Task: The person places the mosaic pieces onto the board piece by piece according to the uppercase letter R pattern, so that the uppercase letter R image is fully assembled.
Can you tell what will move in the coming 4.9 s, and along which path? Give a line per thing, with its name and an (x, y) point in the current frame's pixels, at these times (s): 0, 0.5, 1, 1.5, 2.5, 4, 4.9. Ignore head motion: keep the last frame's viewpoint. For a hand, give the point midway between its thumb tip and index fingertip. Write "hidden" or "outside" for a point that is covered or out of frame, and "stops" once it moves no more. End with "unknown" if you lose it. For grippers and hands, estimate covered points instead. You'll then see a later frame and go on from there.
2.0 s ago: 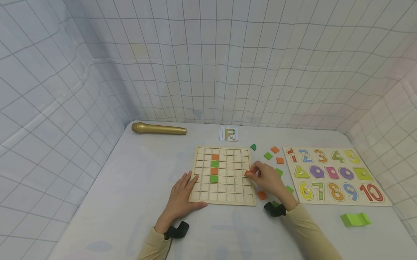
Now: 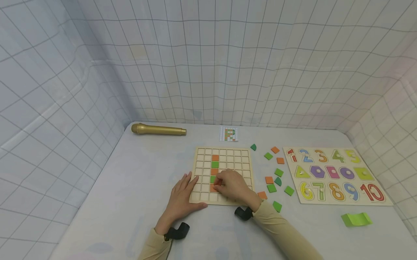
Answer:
green square tile: (268, 156) (268, 156) (268, 156) (268, 156) (268, 155) (234, 169) (212, 194)
right hand: (208, 187) (208, 186) (234, 157) (255, 148) (261, 156) (228, 170) (206, 194)

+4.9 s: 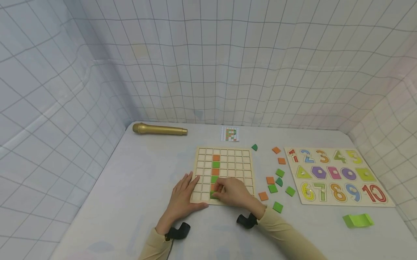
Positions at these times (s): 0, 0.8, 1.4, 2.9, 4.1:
right hand: (207, 194) (207, 196) (208, 196) (265, 164) (273, 171)

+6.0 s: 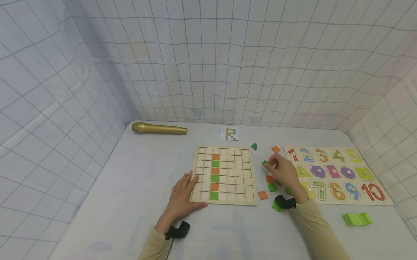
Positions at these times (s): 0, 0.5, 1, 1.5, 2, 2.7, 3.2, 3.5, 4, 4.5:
green square tile: (265, 163) (239, 154) (226, 156) stops
right hand: (259, 165) (234, 155) (221, 155) (218, 156) (218, 156) (219, 157) (221, 157) (228, 155) (250, 149) (269, 150)

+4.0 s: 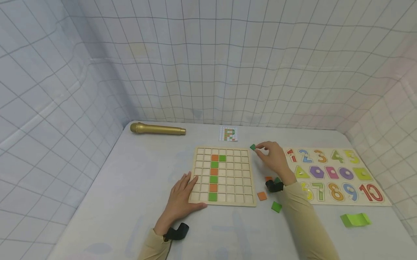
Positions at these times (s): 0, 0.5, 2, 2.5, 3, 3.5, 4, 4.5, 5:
orange square tile: hidden hidden (280, 159) (280, 156) (279, 156) (257, 155) (235, 154) (230, 157) (230, 158)
right hand: (249, 150) (268, 151) (271, 161) (271, 161) (269, 161) (250, 156) (227, 156) (222, 158) (222, 157)

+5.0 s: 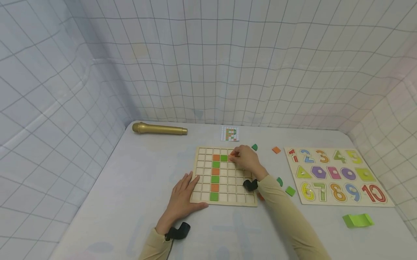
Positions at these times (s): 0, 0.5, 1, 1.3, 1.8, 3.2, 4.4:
dark green quarter-circle tile: (255, 147) (255, 147) (255, 147) hidden hidden (255, 146) (244, 149)
right hand: (223, 157) (225, 158) (227, 156) (236, 148) (246, 143) (248, 146) (238, 149)

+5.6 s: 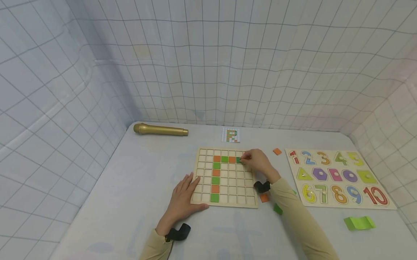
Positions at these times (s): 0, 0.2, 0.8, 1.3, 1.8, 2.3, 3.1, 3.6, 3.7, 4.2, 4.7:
right hand: (234, 161) (235, 162) (256, 166) (268, 175) (270, 179) (270, 182) (266, 189) stops

